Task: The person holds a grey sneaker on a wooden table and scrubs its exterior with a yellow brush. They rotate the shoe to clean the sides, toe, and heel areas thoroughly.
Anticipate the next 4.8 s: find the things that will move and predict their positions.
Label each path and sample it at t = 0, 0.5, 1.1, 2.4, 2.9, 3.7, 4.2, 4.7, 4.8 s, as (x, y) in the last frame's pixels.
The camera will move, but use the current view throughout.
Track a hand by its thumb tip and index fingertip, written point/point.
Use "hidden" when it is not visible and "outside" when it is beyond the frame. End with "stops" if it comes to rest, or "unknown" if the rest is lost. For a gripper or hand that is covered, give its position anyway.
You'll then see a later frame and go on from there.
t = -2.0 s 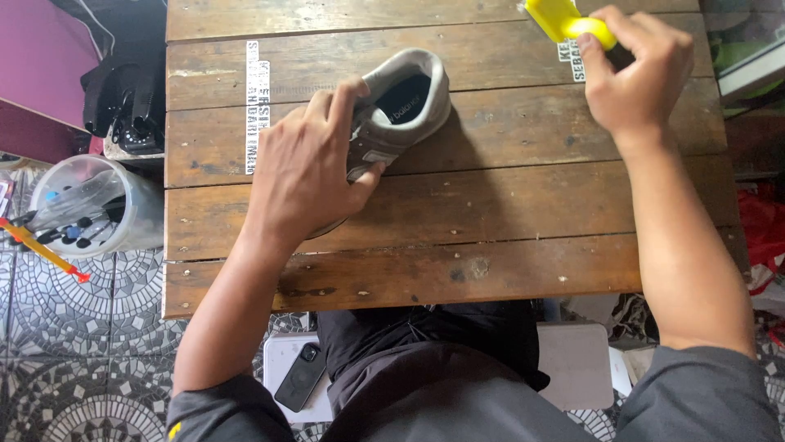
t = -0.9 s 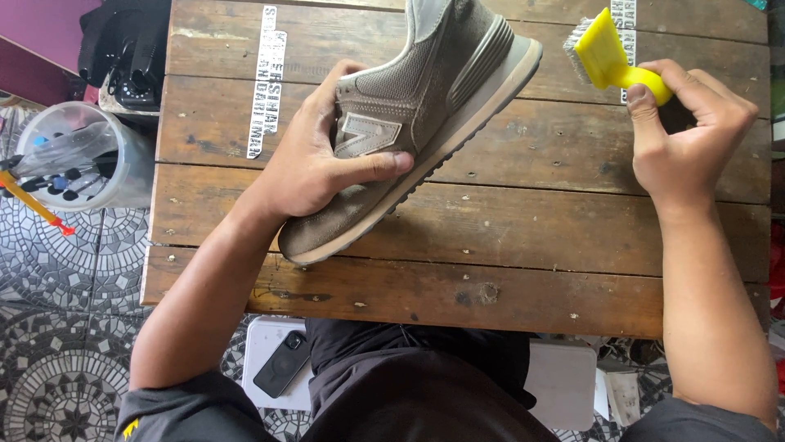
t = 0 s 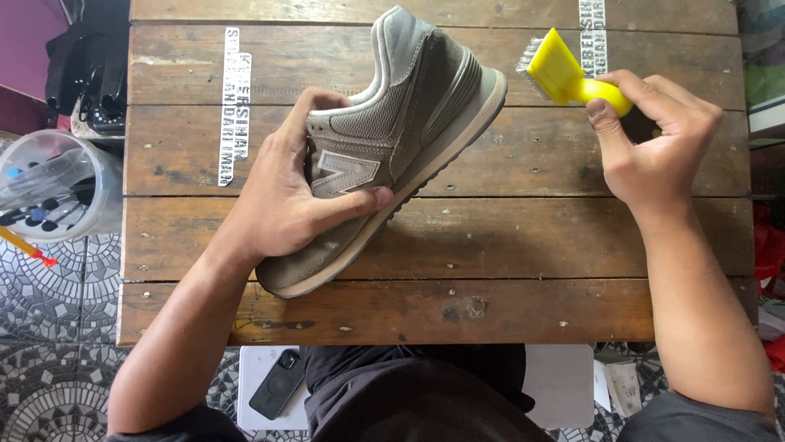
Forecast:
grey sneaker: (378, 153) (372, 143) (363, 122) (373, 136) (374, 139) (368, 137) (349, 122) (360, 136) (370, 142)
yellow scrub brush: (574, 82) (572, 84) (569, 84) (562, 88) (562, 89) (560, 93) stops
left hand: (386, 197)/(352, 122) (364, 187)/(363, 116) (331, 178)/(353, 103) (377, 180)/(343, 110) (379, 183)/(347, 113) (357, 174)/(390, 124) (337, 184)/(279, 98) (364, 170)/(332, 110) (376, 177)/(344, 121)
right hand: (592, 97)/(598, 82) (590, 99)/(596, 84) (589, 100)/(596, 84) (579, 104)/(588, 88) (580, 104)/(588, 89) (576, 106)/(581, 90) stops

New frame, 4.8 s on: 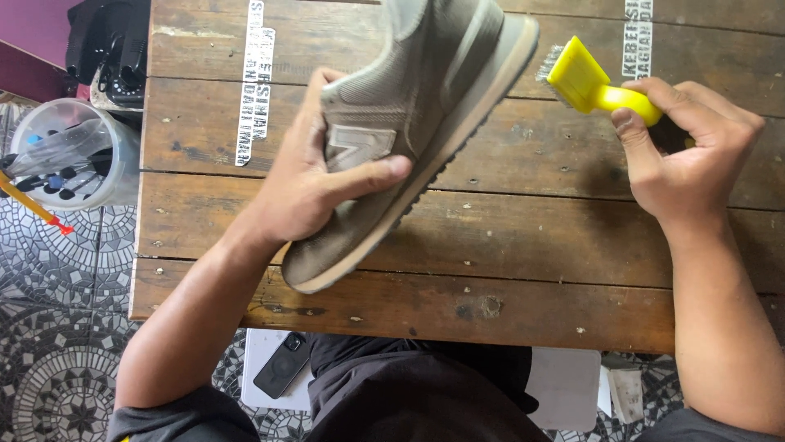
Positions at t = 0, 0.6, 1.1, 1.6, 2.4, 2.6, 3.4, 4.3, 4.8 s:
grey sneaker: (399, 129) (403, 133) (403, 133) (406, 138) (415, 148) stops
yellow scrub brush: (597, 88) (594, 92) (594, 95) (592, 95) (498, 195) (496, 200) (497, 201) (495, 202) (534, 184)
left hand: (402, 167)/(372, 105) (412, 167)/(368, 112) (403, 150)/(370, 114) (409, 155)/(365, 111) (435, 165)/(358, 118) (435, 160)/(360, 117) (446, 159)/(378, 113) (441, 155)/(378, 112) (435, 153)/(379, 115)
right hand: (614, 105)/(624, 87) (614, 109)/(625, 93) (614, 110)/(625, 94) (614, 111)/(624, 92) (524, 211)/(529, 183) (522, 215)/(528, 190) (524, 220)/(526, 189) (521, 219)/(522, 192) (570, 209)/(573, 177)

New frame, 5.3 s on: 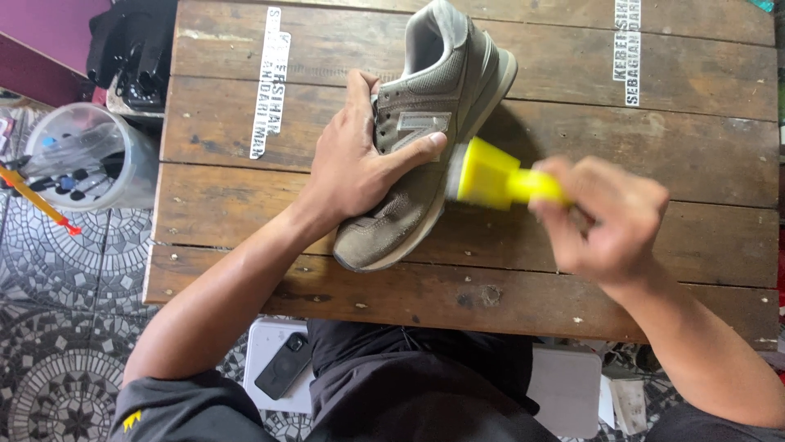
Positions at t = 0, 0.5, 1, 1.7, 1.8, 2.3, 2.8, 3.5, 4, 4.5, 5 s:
grey sneaker: (420, 133) (419, 132) (424, 140) (434, 145) (435, 147) (436, 146) (433, 146) (437, 155) (434, 150) (428, 145) (434, 153)
yellow scrub brush: (503, 180) (516, 152) (478, 232) (475, 217) (496, 179) (522, 156) (519, 153) (494, 204) (495, 198) (511, 154) (496, 204)
left hand: (440, 139)/(385, 107) (441, 139)/(385, 108) (446, 149)/(391, 108) (451, 158)/(402, 108) (451, 158)/(403, 108) (454, 161)/(407, 107) (452, 155)/(403, 107) (457, 158)/(406, 121) (450, 154)/(404, 115) (442, 150)/(395, 111) (448, 156)/(403, 118)
right hand: (535, 197)/(534, 175) (541, 159)/(543, 152) (513, 238)/(502, 209) (511, 218)/(502, 196) (524, 183)/(526, 158) (547, 169)/(552, 141) (546, 169)/(552, 142) (527, 215)/(522, 181) (527, 208)/(524, 173) (543, 168)/(543, 144) (529, 224)/(536, 184)

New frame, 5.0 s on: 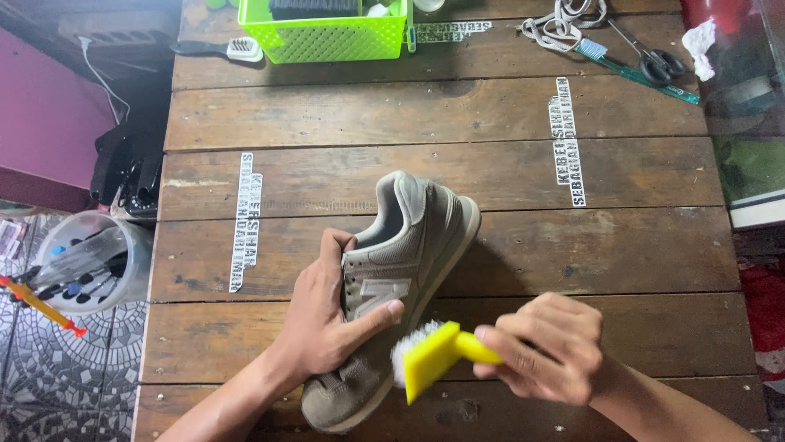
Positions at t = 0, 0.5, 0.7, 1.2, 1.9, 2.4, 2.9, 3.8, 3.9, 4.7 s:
grey sneaker: (388, 297) (388, 305) (386, 299) (375, 294) (383, 301) (374, 290) (382, 289) (392, 300) (395, 302) (358, 269)
yellow scrub brush: (446, 352) (440, 379) (449, 328) (471, 307) (457, 321) (416, 404) (474, 312) (431, 381) (451, 347) (572, 157)
left hand: (399, 303)/(358, 263) (403, 319)/(364, 268) (396, 305)/(360, 265) (380, 297)/(358, 262) (397, 316)/(356, 264) (389, 293)/(346, 253) (395, 299)/(344, 256) (401, 318)/(354, 264) (405, 325)/(357, 267) (349, 300)/(361, 319)
right hand: (479, 369)/(479, 331) (472, 393)/(470, 356) (479, 342)/(477, 307) (500, 326)/(500, 293) (483, 330)/(482, 304) (447, 410)/(442, 386) (499, 327)/(499, 291) (458, 389)/(446, 354) (473, 351)/(468, 320) (589, 176)/(596, 164)

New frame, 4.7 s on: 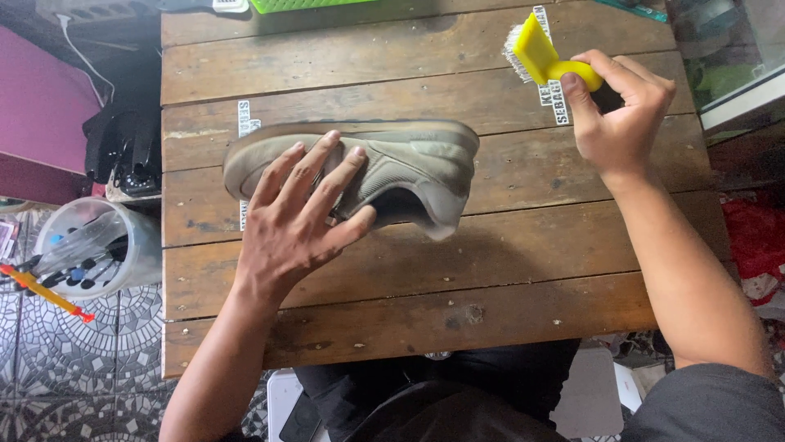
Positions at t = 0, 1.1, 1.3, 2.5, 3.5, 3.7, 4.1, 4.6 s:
grey sneaker: (362, 169) (358, 173) (361, 175) (365, 192) (412, 167) (412, 167) (391, 154) (397, 149)
yellow scrub brush: (549, 61) (536, 87) (537, 90) (533, 94) (520, 103) (520, 103) (524, 98) (510, 119)
left hand: (357, 193)/(369, 208) (328, 187)/(384, 163) (342, 198)/(389, 171) (345, 202)/(386, 219) (383, 191)/(373, 138) (436, 271)/(402, 244) (310, 162)/(339, 181) (360, 192)/(343, 201)
right hand: (565, 74)/(571, 67) (552, 97)/(558, 92) (552, 98)/(559, 92) (550, 102)/(557, 92) (537, 112)/(542, 101) (534, 110)/(541, 101) (538, 106)/(545, 97) (530, 141)/(540, 111)

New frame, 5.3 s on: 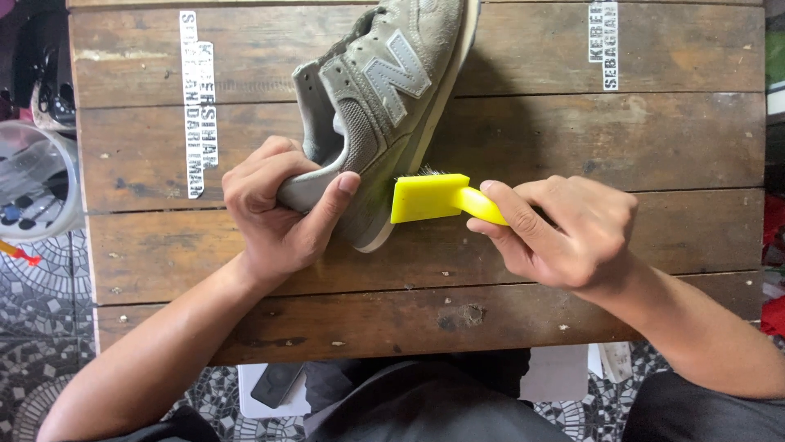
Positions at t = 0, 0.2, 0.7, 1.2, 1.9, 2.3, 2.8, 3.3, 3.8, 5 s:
grey sneaker: (386, 110) (393, 108) (390, 100) (392, 100) (391, 101) (394, 100) (393, 98) (400, 102) (403, 108) (396, 122)
yellow scrub brush: (449, 199) (484, 137) (426, 235) (417, 238) (465, 173) (464, 174) (433, 227) (493, 131) (485, 160) (482, 164)
left hand: (352, 172)/(318, 193) (360, 179)/(322, 198) (357, 176)/(321, 199) (362, 177)/(323, 200) (362, 178)/(322, 201) (366, 180)/(325, 200) (364, 180)/(322, 198) (366, 184)/(323, 200) (369, 191)/(326, 201) (360, 202)/(312, 215)
right hand: (480, 222)/(485, 183) (508, 160)/(523, 124) (460, 256)/(473, 213) (448, 251)/(457, 213) (495, 199)/(503, 156) (491, 202)/(506, 157) (461, 241)/(475, 206) (519, 145)/(527, 108) (513, 184)/(527, 136) (507, 183)/(522, 140)

